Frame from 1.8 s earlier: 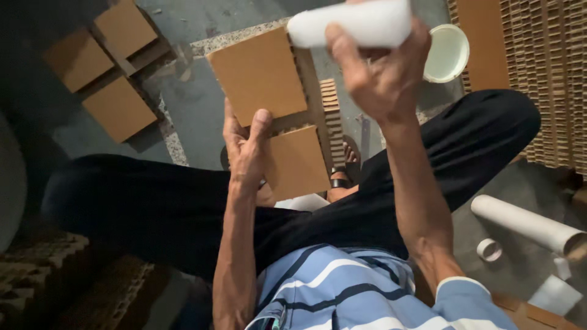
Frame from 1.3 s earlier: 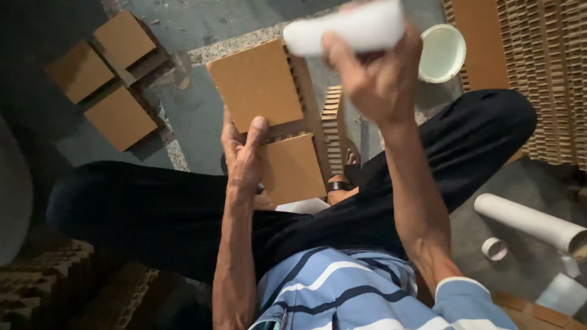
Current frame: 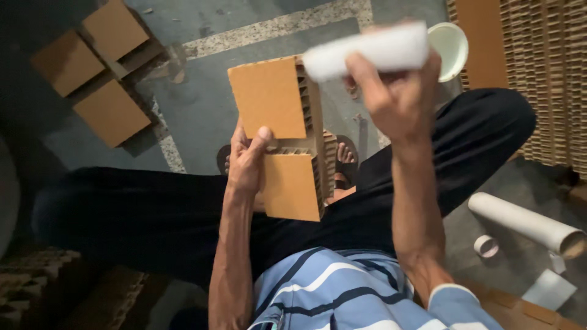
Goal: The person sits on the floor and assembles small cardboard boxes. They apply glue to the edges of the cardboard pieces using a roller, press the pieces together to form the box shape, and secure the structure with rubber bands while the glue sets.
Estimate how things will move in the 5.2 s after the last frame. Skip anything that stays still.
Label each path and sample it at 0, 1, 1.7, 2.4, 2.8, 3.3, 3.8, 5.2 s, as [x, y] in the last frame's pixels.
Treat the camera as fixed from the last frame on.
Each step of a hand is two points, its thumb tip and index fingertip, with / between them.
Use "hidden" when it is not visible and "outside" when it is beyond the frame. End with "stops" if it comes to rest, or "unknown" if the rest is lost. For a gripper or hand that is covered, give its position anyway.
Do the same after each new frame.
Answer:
honeycomb cardboard box piece with three panels: [283, 139] [281, 143] [285, 141] [269, 115] [249, 77] [254, 68] [254, 68] [264, 60]
white foam glue roller: [367, 52] [354, 140] [356, 81] [348, 159] [370, 132] [387, 122] [432, 109] [464, 49]
black utility knife: hidden hidden [37, 155] [37, 155] [37, 155] [36, 147] hidden [307, 186]
left hand: [264, 128]/[261, 100] [259, 131]/[267, 112] [261, 129]/[266, 102] [236, 110]/[226, 73] [198, 77]/[198, 67] [54, 161]/[46, 128] [246, 133]/[244, 123] [274, 101]/[253, 103]
right hand: [348, 68]/[359, 53] [365, 148]/[351, 127] [354, 101]/[364, 80] [341, 166]/[346, 154] [361, 144]/[371, 133] [377, 133]/[391, 117] [418, 121]/[437, 107] [461, 47]/[479, 45]

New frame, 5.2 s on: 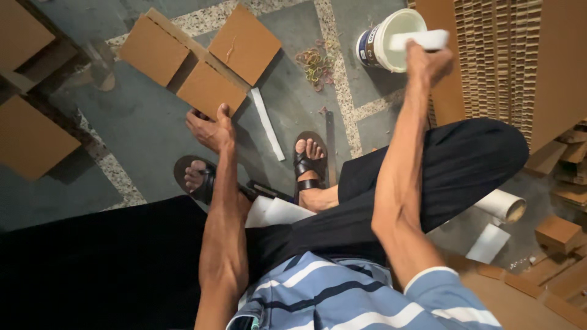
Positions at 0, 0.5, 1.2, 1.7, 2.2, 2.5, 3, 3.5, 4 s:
honeycomb cardboard box piece with three panels: [204, 62] [204, 61] [190, 77] [195, 77] [190, 81] [191, 80] [191, 79] [188, 81] [190, 75]
white foam glue roller: [418, 40] [400, 62] [211, 43] [232, 72] [214, 36] [225, 53] [216, 39] [188, 55] [171, 72]
left hand: [223, 104]/[198, 108] [220, 110]/[202, 97] [216, 110]/[191, 100] [216, 110]/[191, 99] [217, 110]/[190, 100] [218, 111]/[192, 100] stops
right hand: [415, 39]/[431, 37] [399, 53]/[401, 55] [201, 48]/[213, 42] [227, 79]/[234, 77] [208, 41]/[217, 34] [221, 60]/[228, 55] [206, 43]/[222, 39] [168, 59]/[191, 57] [154, 70]/[180, 69]

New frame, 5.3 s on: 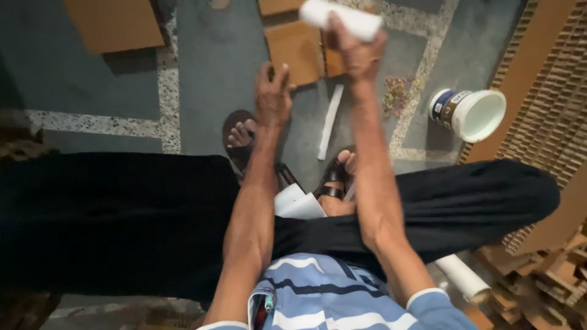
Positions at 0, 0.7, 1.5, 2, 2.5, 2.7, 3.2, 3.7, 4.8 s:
honeycomb cardboard box piece with three panels: [305, 44] [301, 33] [305, 32] [301, 32] [301, 33] [303, 33] stops
white foam glue roller: [341, 19] hidden hidden [342, 25] [330, 12] [380, 8] [367, 0] [379, 1] [374, 7]
left hand: [288, 87]/[287, 67] [293, 71]/[288, 50] stops

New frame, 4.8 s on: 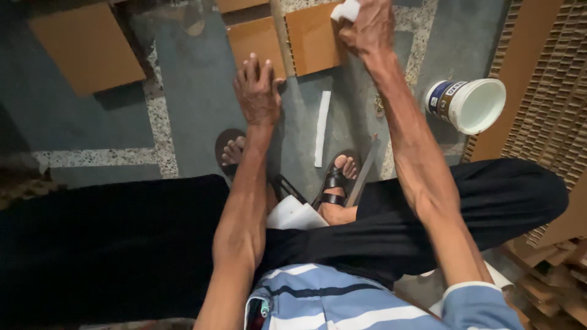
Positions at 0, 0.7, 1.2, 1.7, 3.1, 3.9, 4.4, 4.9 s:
honeycomb cardboard box piece with three panels: [280, 40] [281, 43] [301, 46] [306, 48] [309, 55] [330, 63] [323, 63] [317, 62]
white foam glue roller: [346, 11] [386, 58] [368, 76] [381, 72] [486, 114] [395, 45] [364, 79] [360, 80]
left hand: [278, 82]/[268, 63] [270, 77]/[238, 71] [281, 82]/[258, 75] [289, 88]/[273, 77] [275, 66]/[252, 58] [308, 73]/[311, 69] [300, 77]/[304, 70] [296, 75]/[300, 67]
right hand: [345, 20]/[350, 11] [390, 59]/[381, 59] [377, 80]/[364, 72] [394, 75]/[380, 67] [485, 113]/[496, 116] [389, 50]/[396, 51] [361, 82]/[369, 82] [358, 81]/[364, 78]

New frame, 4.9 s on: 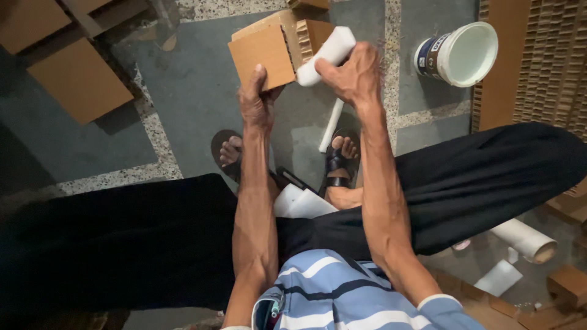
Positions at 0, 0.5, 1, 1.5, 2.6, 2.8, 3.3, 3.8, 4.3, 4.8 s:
honeycomb cardboard box piece with three panels: [278, 50] [271, 49] [287, 53] [293, 65] [296, 61] [295, 61] [296, 64] [276, 44] [267, 35] [269, 27]
white foam glue roller: [327, 56] [323, 55] [356, 30] outside [352, 16] outside [322, 10] [339, 9] [327, 19] [322, 55]
left hand: [257, 69]/[264, 58] [251, 68]/[258, 57] [278, 78]/[266, 51] [288, 85]/[275, 50] [284, 91]/[279, 55] [284, 89]/[278, 55] [282, 90]/[274, 57] [260, 65]/[263, 55] [244, 60]/[251, 47] [238, 52]/[245, 40]
right hand: [322, 58]/[332, 53] [317, 64]/[327, 57] [345, 39]/[352, 18] [302, 11]/outside [356, 26]/outside [336, 19]/outside [334, 25]/outside [330, 15]/[341, 5] [316, 35]/[336, 28] [316, 56]/[324, 52]

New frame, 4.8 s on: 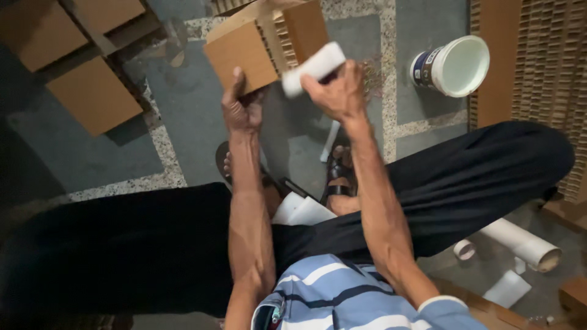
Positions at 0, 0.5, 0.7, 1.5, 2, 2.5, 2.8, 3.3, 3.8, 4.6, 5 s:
honeycomb cardboard box piece with three panels: [264, 44] [263, 26] [257, 40] [251, 40] [258, 50] [245, 49] [238, 52] [239, 53] [250, 55] [261, 63] [262, 61]
white foam glue roller: [314, 69] [454, 61] [408, 65] [410, 35] stops
left hand: [235, 68]/[241, 57] [221, 57]/[228, 42] [227, 70]/[220, 66] [225, 74]/[221, 70] [222, 69]/[203, 58] [203, 42]/[188, 15] [206, 43]/[191, 15] [216, 49]/[210, 24] [244, 48]/[243, 24] [263, 44]/[245, 20] [267, 44]/[248, 21]
right hand: [308, 69]/[316, 66] [430, 72]/[466, 52] [398, 76]/[415, 60] [381, 41]/[403, 24] [292, 59]/[298, 54] [286, 39]/[299, 2] [268, 51]/[277, 43] [270, 64]/[273, 37] [269, 66]/[279, 31] [290, 65]/[303, 41] [350, 68]/[354, 59]

